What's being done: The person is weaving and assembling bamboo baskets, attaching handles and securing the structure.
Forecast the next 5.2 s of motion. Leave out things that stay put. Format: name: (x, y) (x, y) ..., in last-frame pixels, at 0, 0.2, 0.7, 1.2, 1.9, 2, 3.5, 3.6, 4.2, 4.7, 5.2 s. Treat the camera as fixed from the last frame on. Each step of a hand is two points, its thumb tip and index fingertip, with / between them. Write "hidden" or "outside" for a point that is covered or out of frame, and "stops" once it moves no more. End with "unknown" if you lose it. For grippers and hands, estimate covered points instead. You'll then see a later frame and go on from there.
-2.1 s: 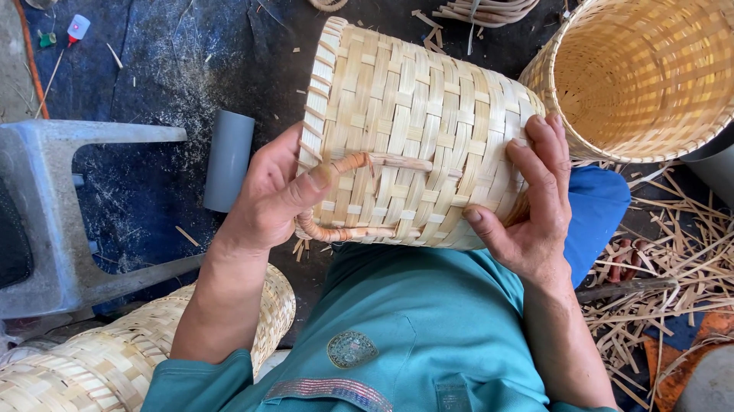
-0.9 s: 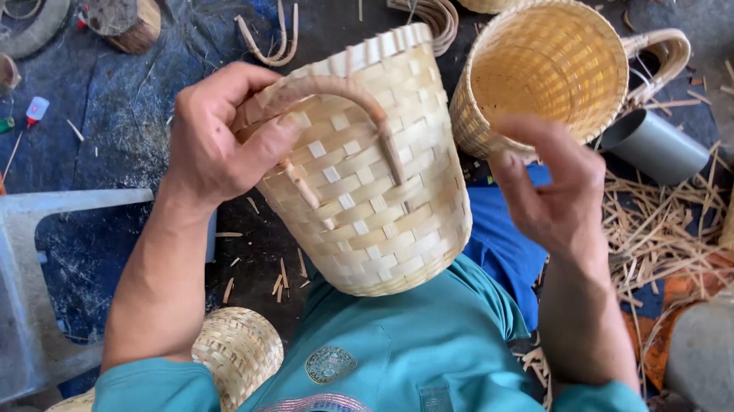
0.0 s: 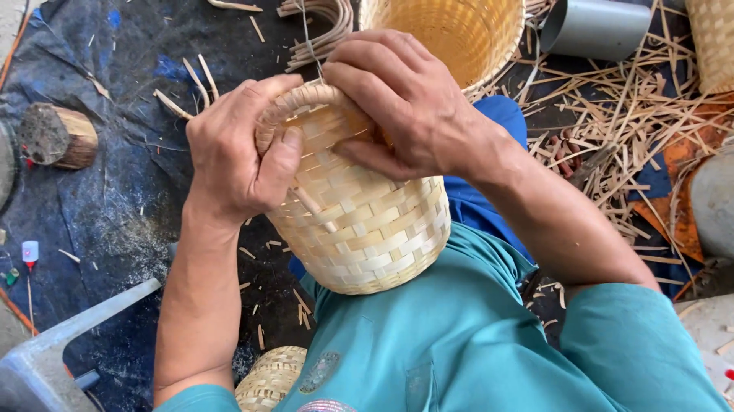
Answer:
woven bamboo basket with wrapped handle: (358, 192) (360, 189) (375, 185) (382, 181) (391, 173) (393, 173) (366, 167) (368, 164) (360, 169) (361, 164) (376, 164)
left hand: (297, 128)/(294, 86) (301, 135)/(300, 79) (294, 162)/(316, 96) (295, 153)/(326, 95) (350, 87)/(355, 76) (353, 83)/(362, 66) (335, 118)/(341, 55) (326, 122)/(341, 57) (328, 127)/(335, 92) (331, 134)/(329, 85) (316, 116)/(333, 67)
right hand: (337, 124)/(335, 67) (344, 104)/(337, 81) (299, 117)/(344, 89) (322, 112)/(350, 89) (400, 88)/(413, 85) (393, 86)/(408, 83) (405, 99)/(419, 77) (391, 99)/(392, 63) (359, 59)/(373, 64) (368, 67)/(385, 65) (393, 77)/(392, 74)

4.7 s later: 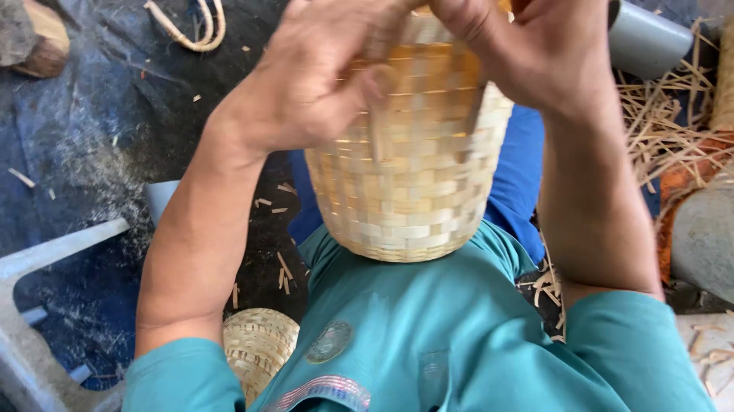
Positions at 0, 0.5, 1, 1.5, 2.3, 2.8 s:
woven bamboo basket with wrapped handle: (404, 132) (422, 134) (431, 138) (443, 142) (439, 140) (416, 146)
left hand: (385, 89)/(387, 34) (379, 62)/(400, 11) (384, 69)/(397, 24) (385, 74)/(399, 23) (401, 93)/(400, 41) (389, 118)/(420, 39)
right hand: (435, 20)/(450, 24) (456, 39)/(455, 36) (450, 29)/(460, 35) (455, 25)/(447, 16) (458, 66)/(473, 61) (431, 60)/(425, 36)

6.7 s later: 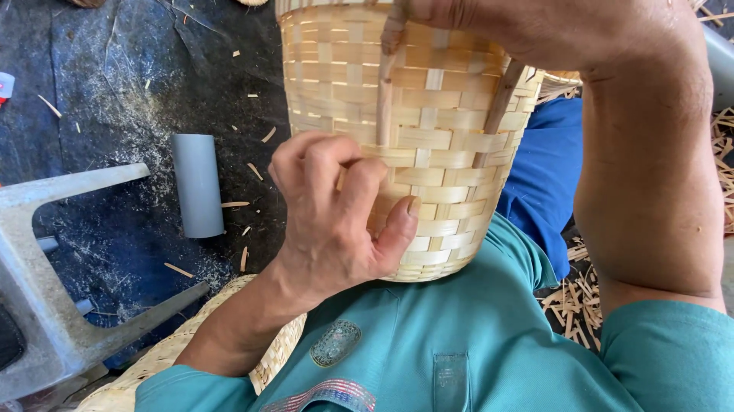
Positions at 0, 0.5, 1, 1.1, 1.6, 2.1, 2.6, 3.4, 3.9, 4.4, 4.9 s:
woven bamboo basket with wrapped handle: (407, 135) (419, 137) (439, 144) (445, 149) (462, 148) (422, 146) (387, 164) (371, 130) (425, 113) (421, 114) (432, 118)
left hand: (413, 204)/(380, 172) (415, 194)/(373, 159) (412, 27)/outside (428, 20)/outside (444, 43)/(457, 10) (367, 66)/(367, 6) (368, 133)/(324, 30) (267, 104)/(243, 46) (329, 174)/(288, 111) (357, 166)/(305, 107) (363, 145)/(367, 120)

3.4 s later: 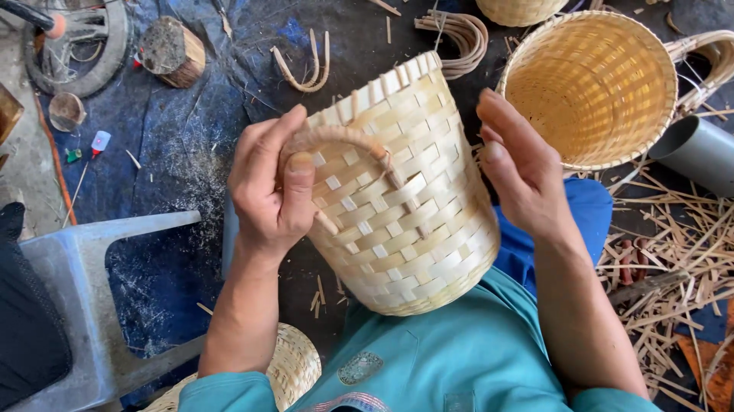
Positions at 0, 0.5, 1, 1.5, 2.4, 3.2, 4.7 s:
woven bamboo basket with wrapped handle: (392, 189) (439, 178) (435, 178) (444, 183) (448, 183) (450, 181) (421, 175)
left hand: (314, 161)/(303, 116) (353, 220)/(327, 165) (377, 216)/(342, 165) (383, 198)/(389, 178) (390, 198)/(394, 181) (388, 191)/(368, 155) (346, 203)/(339, 169)
right hand: (494, 148)/(495, 102) (551, 162)/(511, 137) (523, 180)/(509, 141) (522, 189)/(510, 146) (526, 187)/(514, 146) (528, 182)/(515, 143) (524, 166)/(504, 133)

